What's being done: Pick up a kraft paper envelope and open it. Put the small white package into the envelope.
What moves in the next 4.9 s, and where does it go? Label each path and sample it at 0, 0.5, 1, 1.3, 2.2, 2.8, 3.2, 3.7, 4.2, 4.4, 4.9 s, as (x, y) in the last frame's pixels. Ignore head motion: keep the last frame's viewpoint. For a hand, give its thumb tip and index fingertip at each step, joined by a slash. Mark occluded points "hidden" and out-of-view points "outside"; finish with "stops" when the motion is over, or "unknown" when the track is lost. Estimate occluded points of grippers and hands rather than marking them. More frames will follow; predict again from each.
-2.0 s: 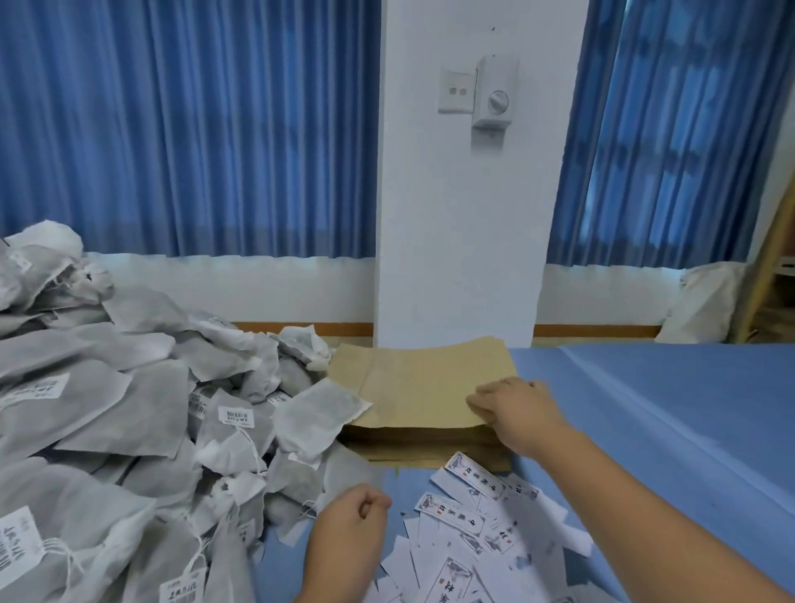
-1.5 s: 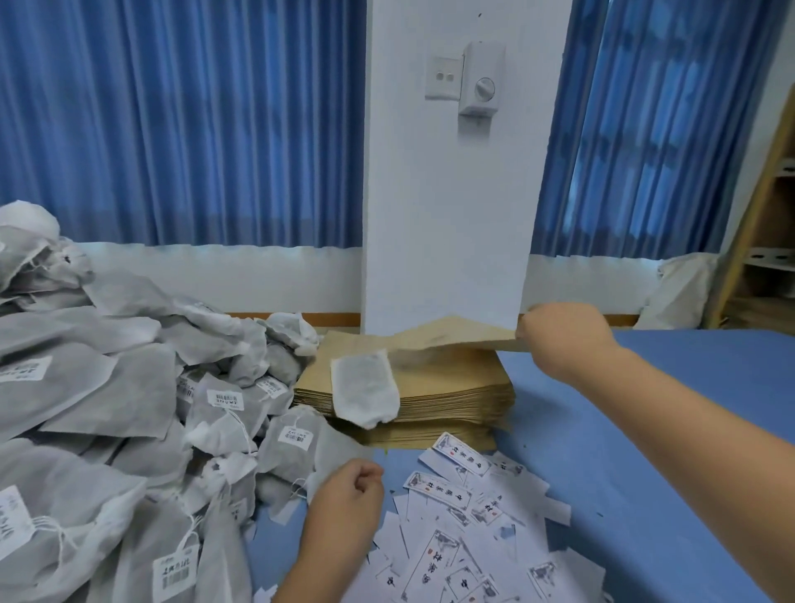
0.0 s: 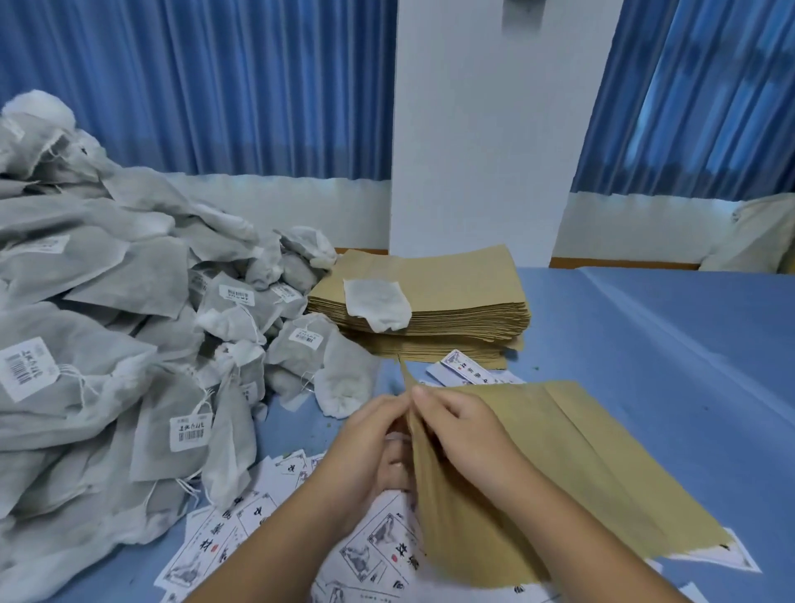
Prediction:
kraft paper envelope: (559, 479) (567, 477) (573, 470) (563, 464) (550, 383) (512, 377) (509, 367) (522, 362) (534, 363) (538, 365) (545, 362)
small white sachet: (376, 303) (376, 303) (376, 303) (376, 303) (376, 303) (376, 303) (376, 303) (376, 303) (399, 289) (397, 290) (400, 257)
left hand: (421, 399)/(427, 417) (429, 423)/(437, 432) (475, 417)/(464, 455) (468, 441)/(473, 443) (453, 394)/(472, 406) (438, 402)/(439, 395) (395, 333)/(395, 358) (374, 333)/(362, 339) (413, 297)/(380, 289) (398, 312)/(376, 292) (404, 277)/(398, 249)
right hand: (408, 387)/(418, 427) (413, 414)/(436, 440) (433, 411)/(464, 441) (448, 411)/(459, 437) (442, 390)/(483, 401) (456, 305)/(485, 316) (465, 309)/(486, 323) (479, 306)/(502, 319) (480, 312)/(505, 320) (481, 310)/(506, 318) (488, 304)/(509, 313)

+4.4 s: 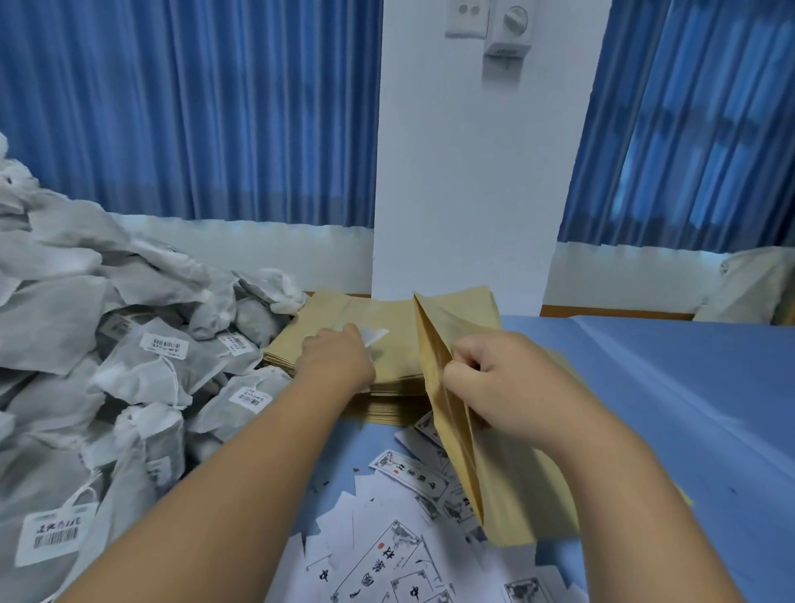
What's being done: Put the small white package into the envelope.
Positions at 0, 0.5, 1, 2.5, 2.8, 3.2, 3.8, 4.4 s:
kraft paper envelope: (522, 441) (531, 436) (536, 439) (424, 339) (418, 362) (389, 333) (398, 367) (412, 364)
small white sachet: (366, 338) (351, 302) (457, 364) hidden (461, 405) (420, 382) (407, 383) (414, 379)
small white sachet with barcode tag: (242, 405) (242, 405) (242, 405) (242, 405) (242, 405) (242, 405) (262, 409) (316, 424)
left hand: (367, 364)/(343, 340) (355, 326)/(349, 291) (439, 392)/(463, 330) (471, 400)/(442, 383) (420, 384)/(429, 355) (433, 409)/(424, 390) (263, 443)/(258, 408) (312, 476)/(329, 403)
right hand: (451, 368)/(480, 379) (459, 360)/(485, 372) (500, 347)/(505, 361) (418, 320)/(424, 325) (420, 313)/(428, 325) (409, 328)/(419, 340) (395, 338)/(409, 353) (409, 335)/(420, 350)

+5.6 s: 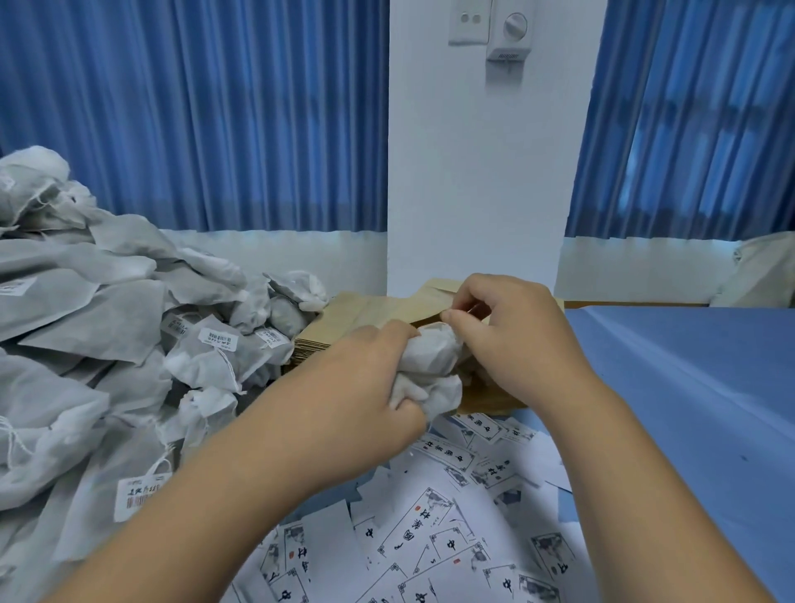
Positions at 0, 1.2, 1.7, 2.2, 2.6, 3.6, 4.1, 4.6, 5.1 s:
kraft paper envelope: (466, 348) (456, 344) (438, 311) (395, 330) (437, 361) (419, 362) (398, 335) (397, 335) (407, 355)
small white sachet with barcode tag: (209, 356) (209, 356) (209, 356) (209, 356) (209, 356) (361, 352) (432, 383) (433, 378) (434, 372)
left hand: (444, 396)/(433, 351) (438, 358)/(408, 354) (445, 357)/(425, 384) (437, 341)/(432, 336) (437, 379)/(443, 389) (359, 366)/(369, 326) (445, 374)/(421, 345) (433, 352)/(429, 336) (428, 441)/(426, 452)
right hand: (446, 310)/(454, 319) (439, 303)/(449, 316) (421, 307)/(431, 321) (406, 297)/(418, 308) (416, 309)/(430, 319) (416, 326)/(425, 339) (418, 323)/(423, 337) (405, 311)/(416, 328) (421, 318)/(430, 330)

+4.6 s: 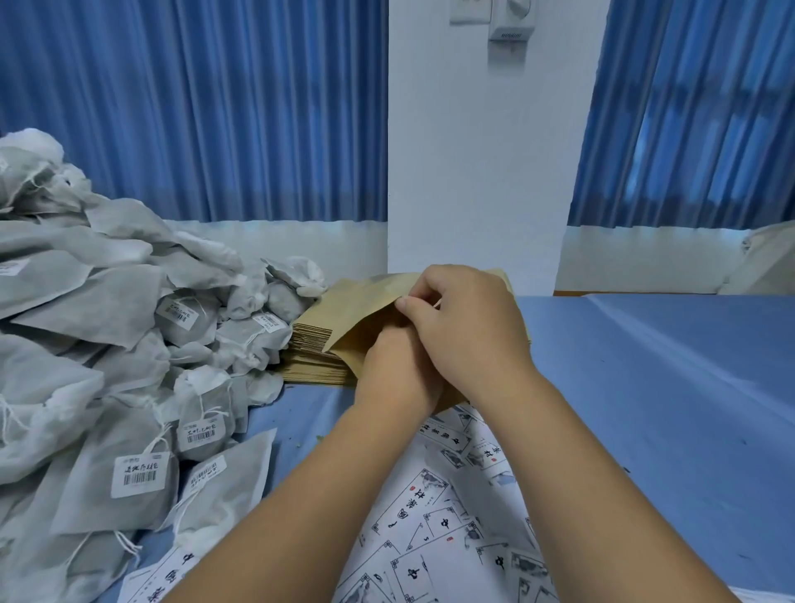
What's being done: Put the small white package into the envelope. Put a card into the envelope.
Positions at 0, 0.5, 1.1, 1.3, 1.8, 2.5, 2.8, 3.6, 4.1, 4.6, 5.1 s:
kraft paper envelope: (391, 317) (403, 338) (401, 343) (402, 344) (407, 342) (406, 325) (401, 314) (396, 323) (396, 324) (407, 365) (368, 395)
small white sachet with barcode tag: (427, 358) (428, 353) (429, 357) (428, 357) (431, 356) (428, 341) (428, 337) (426, 327) (423, 328) (404, 355) (332, 416)
white printed card: hidden (408, 503) (424, 495) (425, 501) (437, 470) (453, 373) hidden hidden hidden hidden hidden
left hand: (429, 335)/(426, 319) (422, 423)/(421, 434) (429, 480)/(385, 497) (429, 503)/(397, 493) (451, 480)/(433, 463) (439, 365)/(444, 344) (424, 347)/(429, 332) (451, 361)/(440, 370) (422, 362)/(424, 354) (382, 337)/(366, 268) (282, 333)/(324, 296)
right hand: (400, 293)/(410, 310) (416, 301)/(425, 313) (419, 307)/(427, 316) (417, 308)/(427, 317) (421, 308)/(432, 318) (420, 292)/(431, 307) (421, 282)/(436, 300) (419, 283)/(430, 300) (416, 287)/(426, 302) (394, 300)/(400, 312) (380, 443)/(371, 351)

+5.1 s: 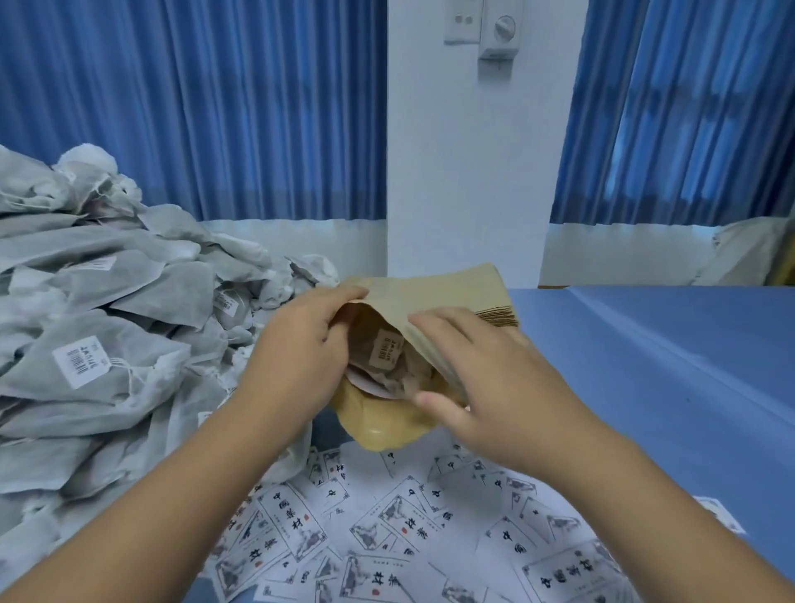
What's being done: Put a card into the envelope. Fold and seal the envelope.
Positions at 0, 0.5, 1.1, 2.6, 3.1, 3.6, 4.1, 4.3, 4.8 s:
kraft paper envelope: (404, 354) (425, 435) (430, 446) (430, 445) (431, 450) (438, 444) (436, 440) (431, 441) (437, 441)
left hand: (336, 311)/(366, 283) (347, 556)/(401, 487) (419, 569)/(447, 506) (331, 481)/(338, 479) (346, 499)/(348, 490) (370, 512)/(379, 500) (401, 520)/(403, 523) (414, 526)/(417, 522) (354, 478)/(373, 473)
right hand: (416, 385)/(406, 321) (498, 518)/(444, 487) (472, 559)/(438, 509) (533, 495)/(517, 492) (527, 503)/(513, 502) (520, 514)/(508, 520) (503, 499)/(491, 512) (492, 503)/(489, 521) (531, 487)/(513, 485)

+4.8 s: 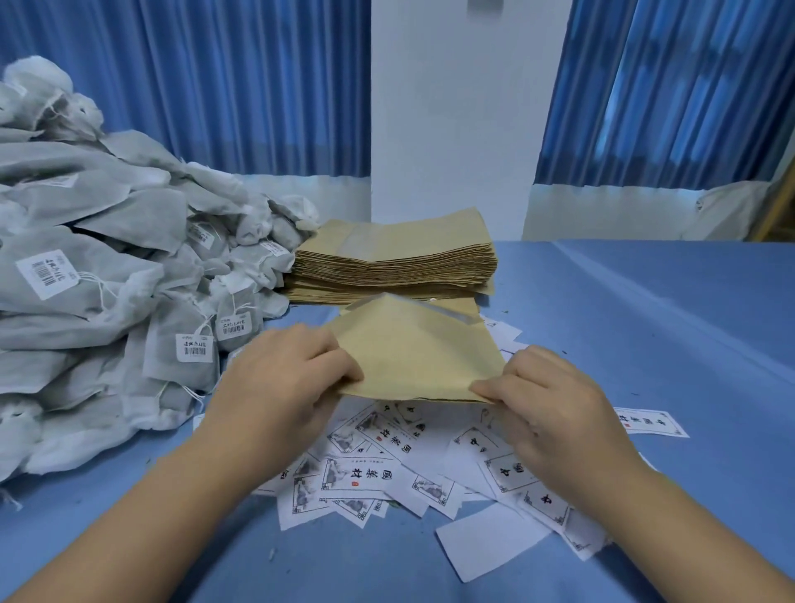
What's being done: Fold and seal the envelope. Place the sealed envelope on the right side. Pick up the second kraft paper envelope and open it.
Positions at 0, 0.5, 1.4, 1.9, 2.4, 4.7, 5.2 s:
kraft paper envelope: (410, 351) (402, 346) (424, 365) (603, 309) outside stops
kraft paper envelope: (397, 236) (397, 236) (397, 236) (397, 236) (397, 236) (452, 236) (435, 263)
left hand: (331, 388)/(348, 381) (297, 372)/(323, 361) (357, 376)/(372, 356) (604, 312)/(607, 290) (732, 311)/(723, 303) (447, 308)/(434, 287) (383, 307)/(393, 291)
right hand: (496, 391)/(480, 390) (487, 387)/(488, 387) (504, 428)/(479, 387) (733, 366)/(694, 319) outside (403, 238)/(392, 239) (326, 237)/(361, 255)

